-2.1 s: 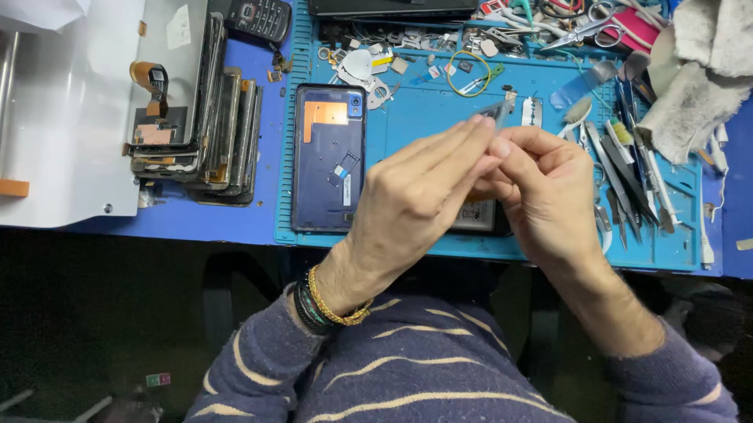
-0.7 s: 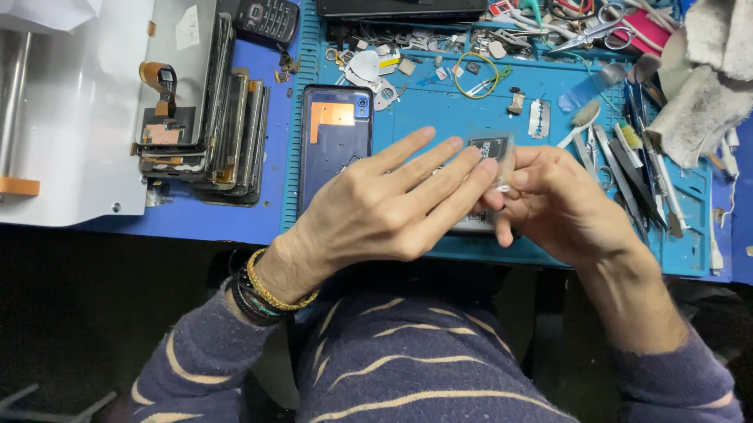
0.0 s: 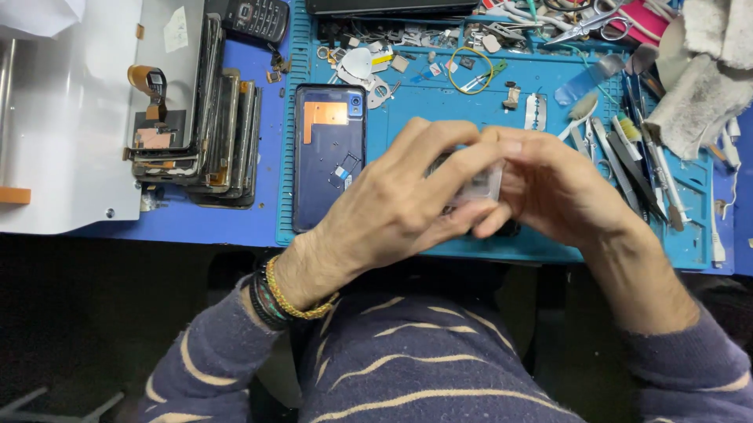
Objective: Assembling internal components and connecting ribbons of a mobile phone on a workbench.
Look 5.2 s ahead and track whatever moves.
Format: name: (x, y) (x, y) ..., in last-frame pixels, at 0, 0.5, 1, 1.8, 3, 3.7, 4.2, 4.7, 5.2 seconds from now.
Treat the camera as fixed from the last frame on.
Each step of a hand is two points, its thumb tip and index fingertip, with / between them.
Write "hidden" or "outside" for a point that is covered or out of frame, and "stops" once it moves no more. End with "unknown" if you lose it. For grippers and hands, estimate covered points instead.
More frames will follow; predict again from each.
clear plastic memory card case: (476, 182) (450, 162) (429, 170) (400, 153) (405, 143) (406, 146) (413, 148) (416, 141) (430, 140)
black microSD card: (466, 63) (466, 63) (466, 63) (450, 66) (416, 149) hidden hidden hidden hidden
left hand: (482, 207)/(496, 150) (458, 163)/(457, 108) (437, 139)/(454, 139) (398, 129)/(391, 80) (402, 126)/(375, 61) (405, 127)/(375, 63) (409, 130)/(375, 65) (428, 150)/(395, 70) (421, 145)/(422, 101)
right hand: (511, 140)/(467, 158) (479, 151)/(466, 161) (464, 155)/(453, 167) (467, 67)/(473, 55) (441, 141)/(429, 118) (425, 146)/(425, 117) (434, 144)/(435, 156) (447, 134)/(435, 112) (465, 140)/(453, 126)

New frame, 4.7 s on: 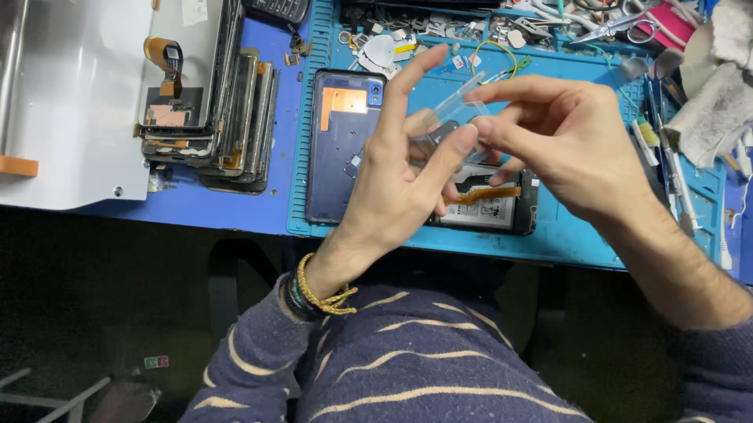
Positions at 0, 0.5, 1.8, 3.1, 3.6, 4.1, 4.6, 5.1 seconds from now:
black precision screwdriver: (584, 185) (584, 185) (584, 185) (637, 163) (650, 166) (648, 162) (634, 149) (650, 143)
left hand: (470, 138)/(439, 53) (458, 133)/(463, 87) (422, 173)/(421, 153) (509, 238)/(520, 198) (524, 225)/(524, 189) (528, 221)/(529, 190) (611, 173)/(613, 145) (557, 170)/(562, 161)
right hand: (485, 124)/(473, 101) (501, 132)/(487, 117) unknown

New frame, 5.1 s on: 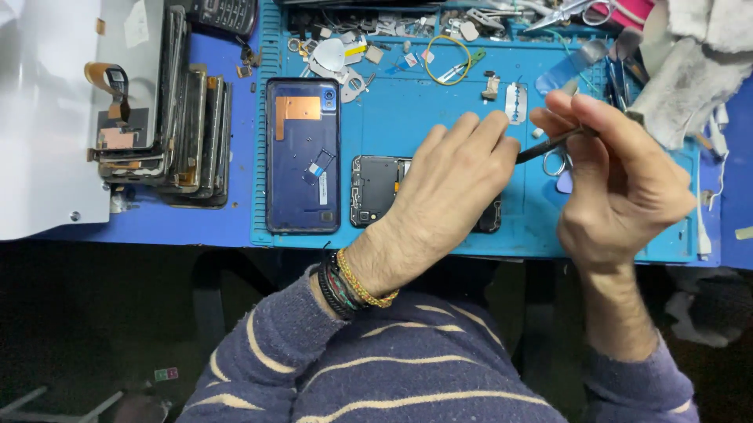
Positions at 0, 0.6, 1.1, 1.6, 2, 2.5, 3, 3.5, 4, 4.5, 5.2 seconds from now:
black precision screwdriver: (553, 143) (561, 143) (547, 144) (556, 145) (601, 147) (595, 152) (560, 144) (550, 137) (542, 141) (533, 147) (536, 132)
left hand: (494, 168)/(498, 158) (491, 168)/(494, 160) (489, 166)/(491, 160) (490, 168)/(494, 160) (495, 171)/(494, 170) (490, 171)/(482, 173) (286, 139)/(276, 135) (387, 178)/(370, 161) (517, 173)/(536, 132) (484, 168)/(489, 157) (489, 167)/(488, 163)
right hand: (577, 126)/(580, 107) (573, 121)/(589, 100) (566, 132)/(583, 99) (574, 135)/(588, 92) (639, 127)/(679, 96) (664, 141)/(652, 105) (623, 131)/(615, 112) (591, 139)/(622, 104) (537, 136)/(571, 123) (559, 128)/(576, 108) (567, 117)/(580, 83)

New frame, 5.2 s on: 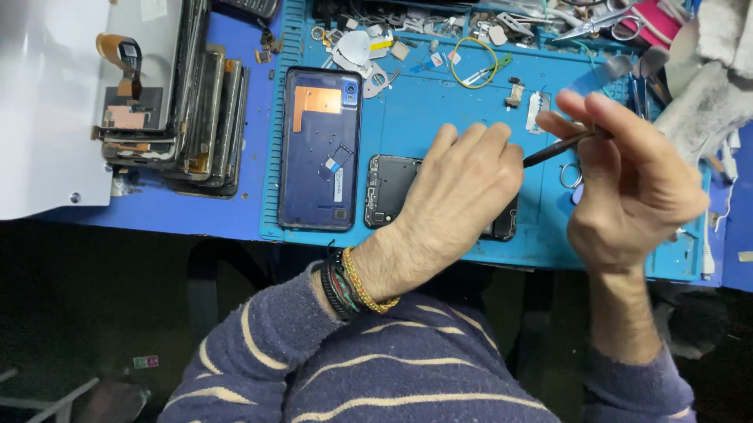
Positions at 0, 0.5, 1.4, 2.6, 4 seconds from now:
black precision screwdriver: (558, 147) (552, 153) (607, 158) (461, 192) (410, 190)
left hand: (500, 177)/(500, 172) (500, 170)/(500, 170) (498, 175)/(497, 172) (338, 208)/(324, 201) (413, 206)/(392, 184)
right hand: (585, 131)/(601, 98) (574, 131)/(604, 105) (646, 137)/(693, 119) (486, 181)/(531, 165) (424, 190)/(422, 166)

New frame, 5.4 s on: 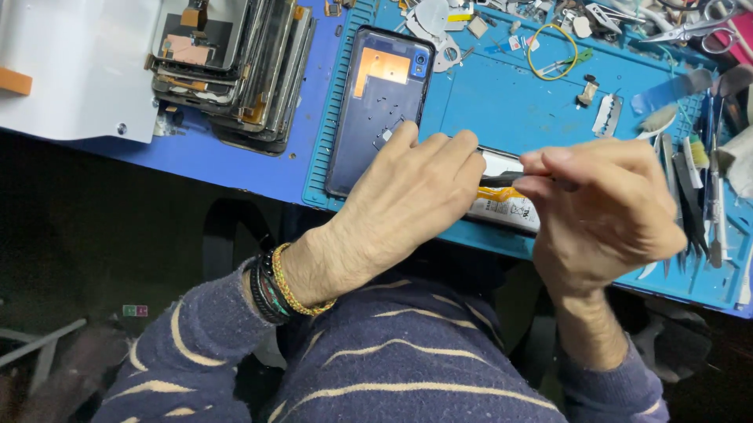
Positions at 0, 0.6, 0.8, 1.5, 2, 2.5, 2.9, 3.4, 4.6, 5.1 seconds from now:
black precision screwdriver: (508, 180) (516, 174) (598, 176) (603, 176) (557, 141) (533, 138) (522, 136) (528, 138) (523, 135) (528, 126)
left hand: (457, 182)/(457, 172) (459, 181)/(460, 172) (462, 181)/(452, 183) (369, 96)/(370, 100) (436, 130)/(431, 117) (498, 161)/(507, 125) (521, 151)/(495, 116) (470, 148)/(468, 144) stops
right hand: (521, 175)/(558, 142) (542, 172)/(574, 137) (650, 164)/(705, 141) (653, 164)/(706, 135) (582, 130)/(637, 122) (548, 142)/(586, 130) (552, 125)/(577, 119) (561, 122)/(579, 93) (550, 107)/(567, 91) (551, 116)/(575, 75)

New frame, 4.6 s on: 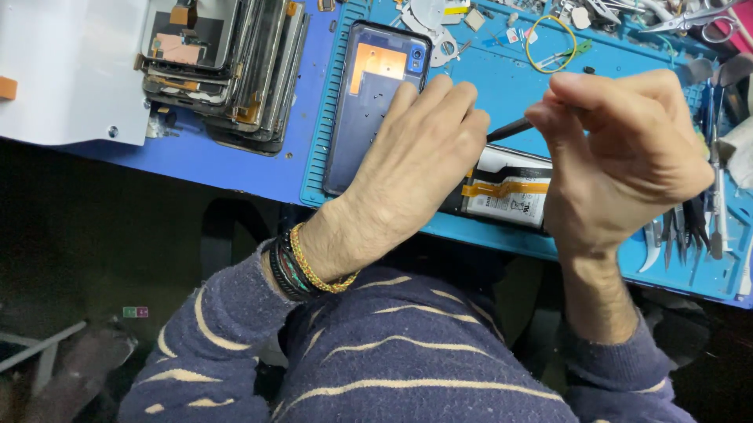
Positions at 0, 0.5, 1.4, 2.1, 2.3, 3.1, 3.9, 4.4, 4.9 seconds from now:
black precision screwdriver: (518, 126) (523, 116) (572, 140) (528, 198) (526, 199) (486, 222) (501, 214) (495, 218) (493, 220)
left hand: (465, 144)/(467, 131) (463, 142)/(464, 131) (373, 92)/(370, 94) (406, 193)/(413, 180) (415, 201)/(423, 189) (492, 234)/(480, 205) (474, 239)/(493, 200) (456, 211)/(454, 204) (449, 209)/(451, 200)
right hand: (544, 97)/(561, 80) (546, 107)/(568, 64) (612, 135)/(660, 95) (559, 185)/(601, 174) (555, 184)/(597, 174) (500, 207)/(505, 201) (515, 206)/(523, 195) (506, 222)/(523, 203) (517, 211)/(529, 198)

